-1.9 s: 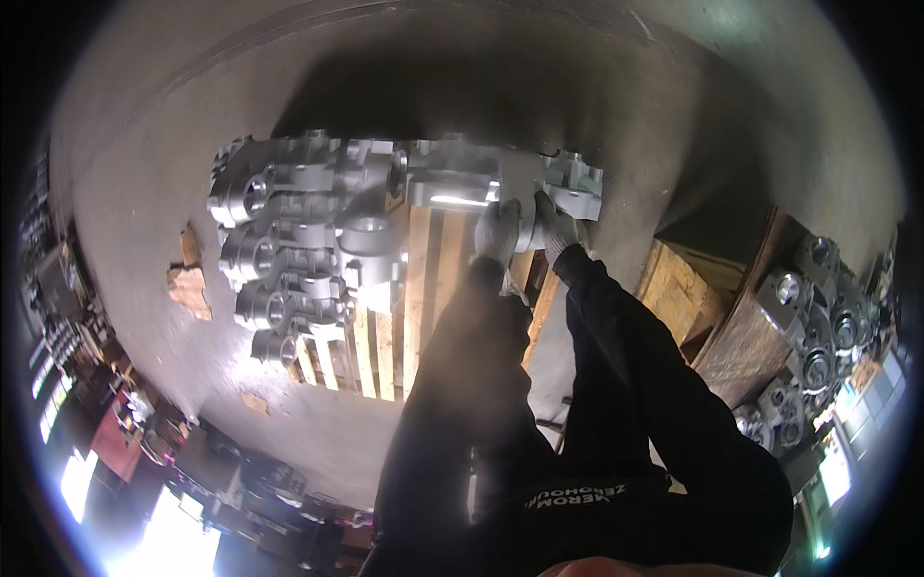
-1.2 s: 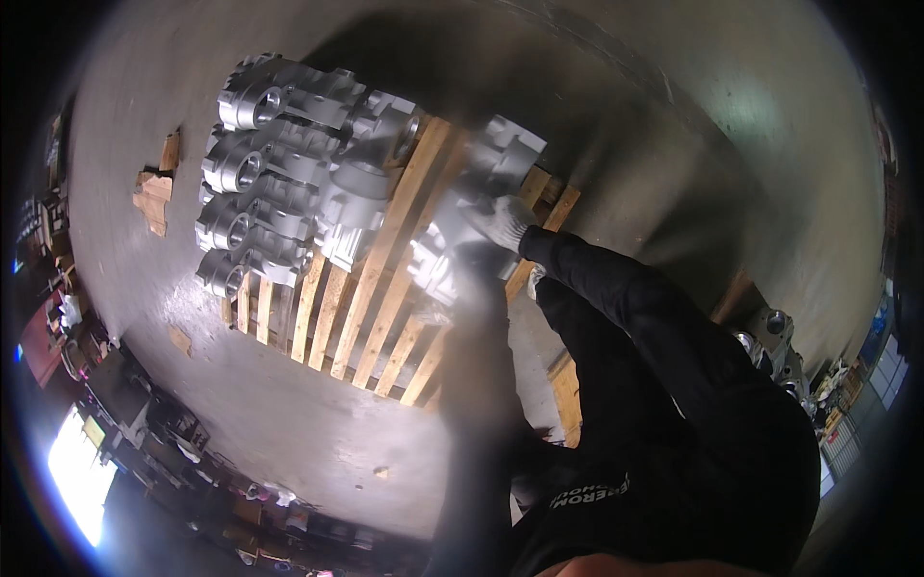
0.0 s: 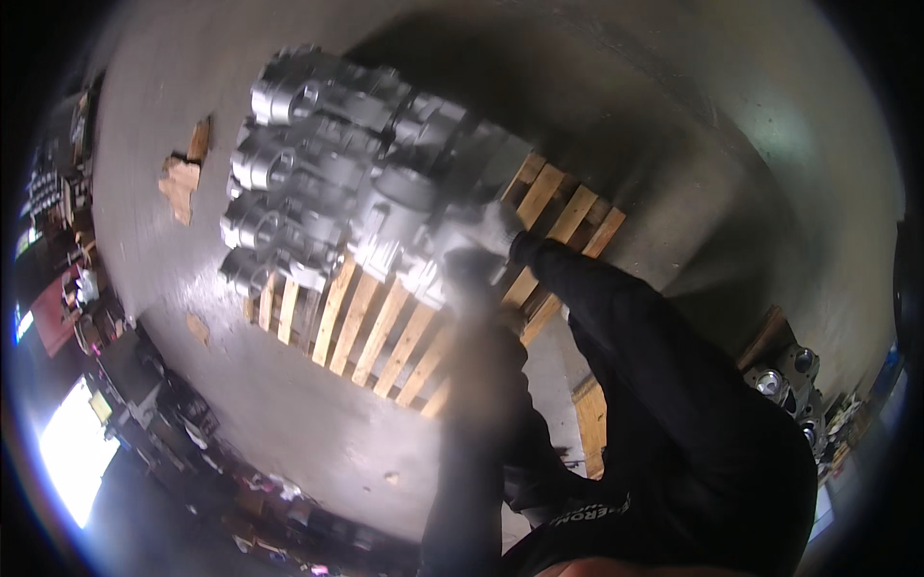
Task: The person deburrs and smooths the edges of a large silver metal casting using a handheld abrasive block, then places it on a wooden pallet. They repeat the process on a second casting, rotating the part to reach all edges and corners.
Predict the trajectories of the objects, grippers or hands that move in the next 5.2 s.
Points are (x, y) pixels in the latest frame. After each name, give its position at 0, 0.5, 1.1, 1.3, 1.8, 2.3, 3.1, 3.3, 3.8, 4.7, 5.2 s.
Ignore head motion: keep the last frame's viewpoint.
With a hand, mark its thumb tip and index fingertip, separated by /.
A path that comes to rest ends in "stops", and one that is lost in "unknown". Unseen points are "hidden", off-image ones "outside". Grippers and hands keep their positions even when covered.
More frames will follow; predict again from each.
silver metal casting: (465, 213) (466, 233) stops
left hand: (464, 265)/(468, 259) (410, 303)/(422, 298) (418, 455)/(415, 443) (421, 483)/(423, 475) (388, 475)/(388, 467) (304, 465)/(308, 458) (180, 369)/(187, 362) (173, 313)/(181, 307) (246, 99)/(255, 98) (285, 56)/(299, 61) (275, 105)/(286, 115)
right hand: (447, 221)/(468, 211) (533, 234)/(544, 221) (633, 370)/(637, 366) (567, 367)/(575, 357) (629, 408)/(632, 405) (537, 466)/(542, 461) (354, 361)/(357, 361) (337, 293)/(346, 291) (349, 106)/(371, 98) (326, 85)/(342, 78) (306, 154)/(323, 167)

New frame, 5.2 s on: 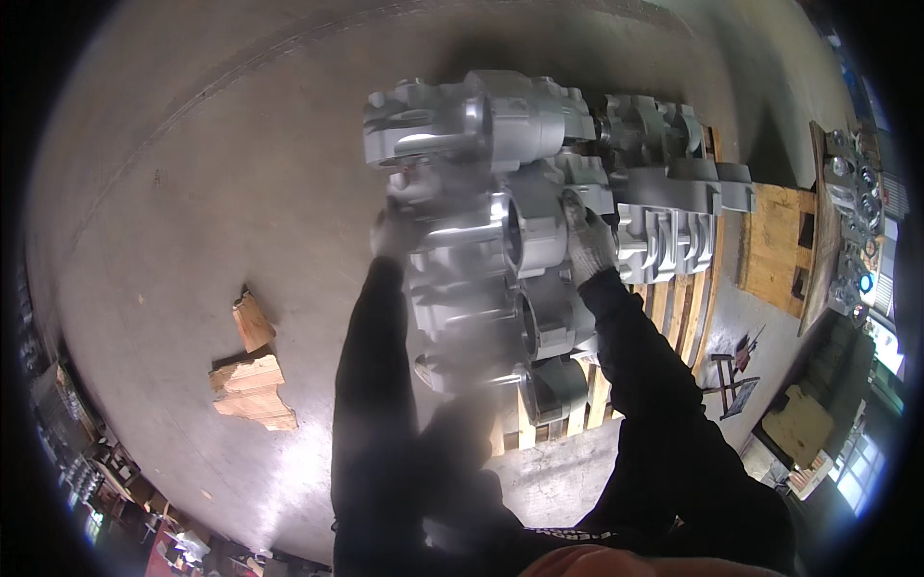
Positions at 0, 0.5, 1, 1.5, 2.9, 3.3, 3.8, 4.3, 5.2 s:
left hand: (389, 192)/(402, 203) (355, 218)/(370, 220) (380, 262)/(400, 268) (387, 332)/(398, 331) (448, 336)/(460, 329) (522, 308)/(522, 314) (475, 147)/(456, 156) (473, 108)/(448, 125) (481, 140)/(468, 150)
right hand: (563, 197)/(560, 211) (563, 232)/(561, 229) (542, 287)/(563, 282) (570, 323)/(571, 314) (573, 311)/(567, 300) (532, 301)/(533, 281) (537, 194)/(540, 181) (489, 125)/(494, 113) (515, 110)/(511, 142)

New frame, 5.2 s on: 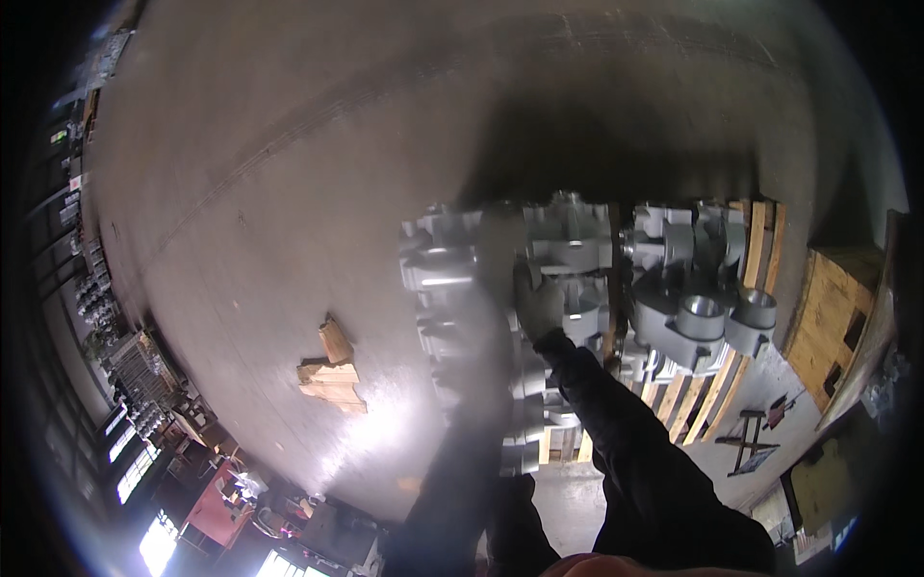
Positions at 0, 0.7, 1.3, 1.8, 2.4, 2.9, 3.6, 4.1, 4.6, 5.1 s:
silver metal casting: (673, 301) (673, 301) (673, 301) (673, 301) (673, 301) (673, 301) (673, 301) (673, 301) (665, 299) (655, 295)
left hand: (486, 292)/(481, 289) (476, 255)/(483, 260) (503, 345)/(510, 340) (516, 385)/(512, 385) (518, 390)/(517, 391) (484, 466)/(488, 463) (486, 473)/(488, 467) (498, 464)/(501, 454) (649, 375)/(670, 363) (688, 343)/(694, 330)
right hand: (517, 265)/(522, 275) (514, 264)/(536, 256) (544, 331)/(536, 328) (554, 381)/(558, 363) (548, 388)/(556, 382) (537, 430)/(542, 426) (539, 435)/(547, 428) (544, 432)/(556, 424) (685, 314)/(708, 289) (664, 290)/(662, 281)

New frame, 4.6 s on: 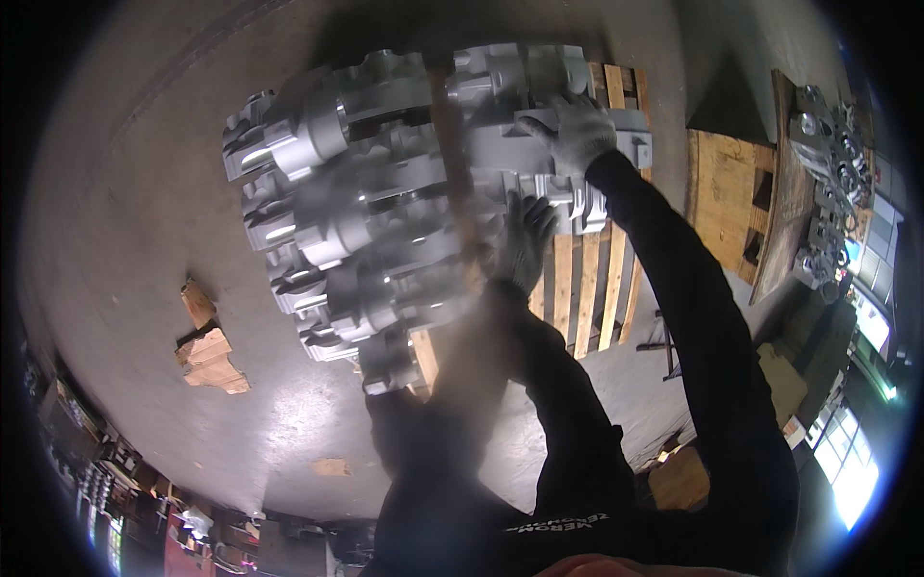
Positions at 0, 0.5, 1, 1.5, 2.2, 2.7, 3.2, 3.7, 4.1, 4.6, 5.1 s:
silver metal casting: (612, 141) (612, 141) (612, 141) (612, 141) (581, 139) (560, 137) (555, 146) stops
silver metal casting: (513, 144) (501, 145) (500, 149) (490, 144) stops
left hand: (504, 204)/(531, 195) (540, 152)/(547, 147) (546, 149)/(554, 150) (537, 158)/(547, 156) (605, 175)/(611, 164) (606, 149)/(603, 147) (565, 235)/(565, 246) (462, 487)/(462, 486) (546, 420)/(543, 428) (623, 383)/(615, 385) (714, 313)/(707, 315)
right hand: (527, 125)/(549, 100) (503, 122)/(501, 119) (511, 127)/(507, 116) (508, 128)/(494, 123) (590, 115)/(611, 123) (570, 105)/(592, 116) (640, 181)/(650, 167) (663, 416)/(663, 410) (699, 387)/(699, 383) (724, 349)/(721, 348) (726, 360)/(720, 358)

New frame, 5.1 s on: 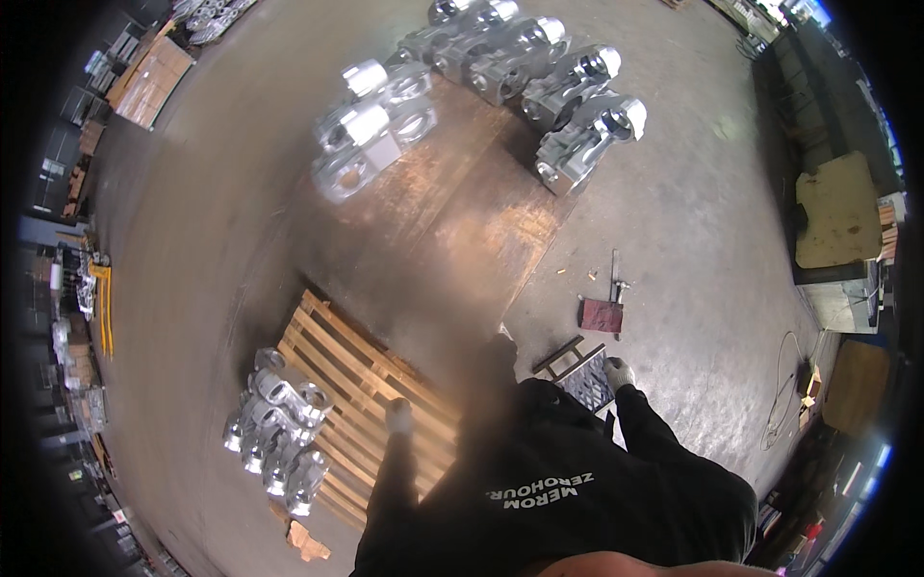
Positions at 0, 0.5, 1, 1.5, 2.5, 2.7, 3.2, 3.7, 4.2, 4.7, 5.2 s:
silver metal casting: (588, 144) (588, 144) (584, 143) (519, 239) (488, 248) (483, 250) (463, 238) (461, 240) (480, 243) (490, 239) (492, 239)
flat metal hand file: hidden hidden hidden hidden hidden hidden (577, 307) (579, 312) (613, 325) (535, 221) (533, 234)
left hand: (402, 397)/(405, 401) (480, 326)/(474, 329) (494, 308)/(474, 318) (471, 307)/(461, 307) (465, 304)/(451, 295) (456, 308)/(446, 301) (427, 309)/(409, 297) (477, 230)/(449, 220) (502, 230)/(477, 222) (522, 232)/(507, 223) (520, 233)/(509, 225)
right hand: (606, 361)/(607, 361) (612, 228)/(612, 227) (579, 172)/(578, 156) (489, 292)/(483, 276) (619, 316)/(622, 317) (601, 319)/(602, 321) (600, 345)/(602, 343) (586, 335)/(593, 327) (606, 322)/(612, 322) (564, 259)/(565, 239) (559, 277)/(558, 256)

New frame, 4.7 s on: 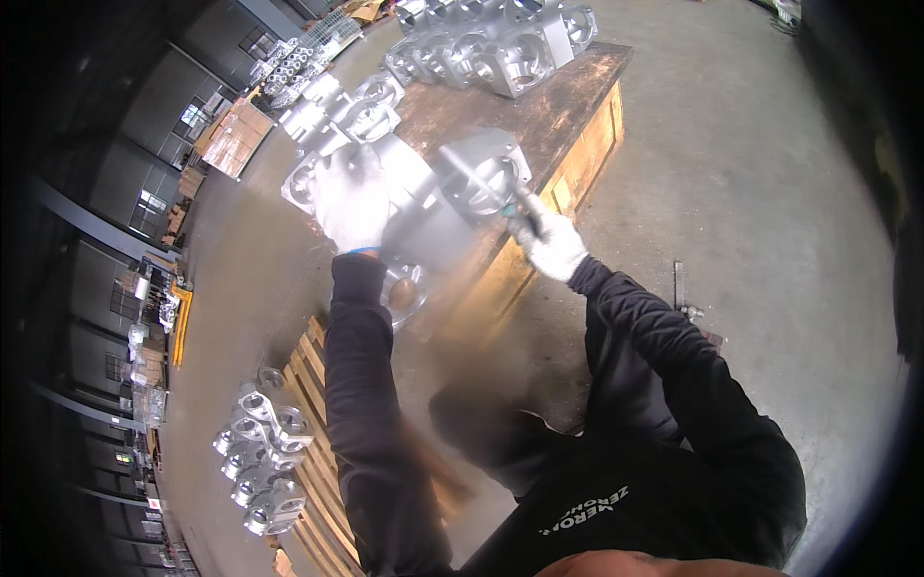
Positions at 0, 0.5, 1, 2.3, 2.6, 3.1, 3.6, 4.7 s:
silver metal casting: (422, 216) (424, 216) (425, 223) (448, 219) stops
flat metal hand file: (484, 183) (479, 201) (476, 216) (469, 159) (481, 164) (481, 180) (484, 145) (528, 173)
left hand: (366, 152)/(354, 149) (363, 153)/(351, 148) (362, 152)/(350, 145) (434, 155)/(422, 159) (436, 160)/(425, 165) (443, 163)/(421, 173) (444, 163)/(419, 174) (439, 170)/(419, 180)
right hand: (526, 227)/(522, 194) (525, 261)/(509, 221) (514, 261)/(504, 232) (485, 209)/(475, 177) (506, 216)/(494, 179) (502, 217)/(490, 182) (509, 197)/(501, 160) (541, 208)/(531, 167)

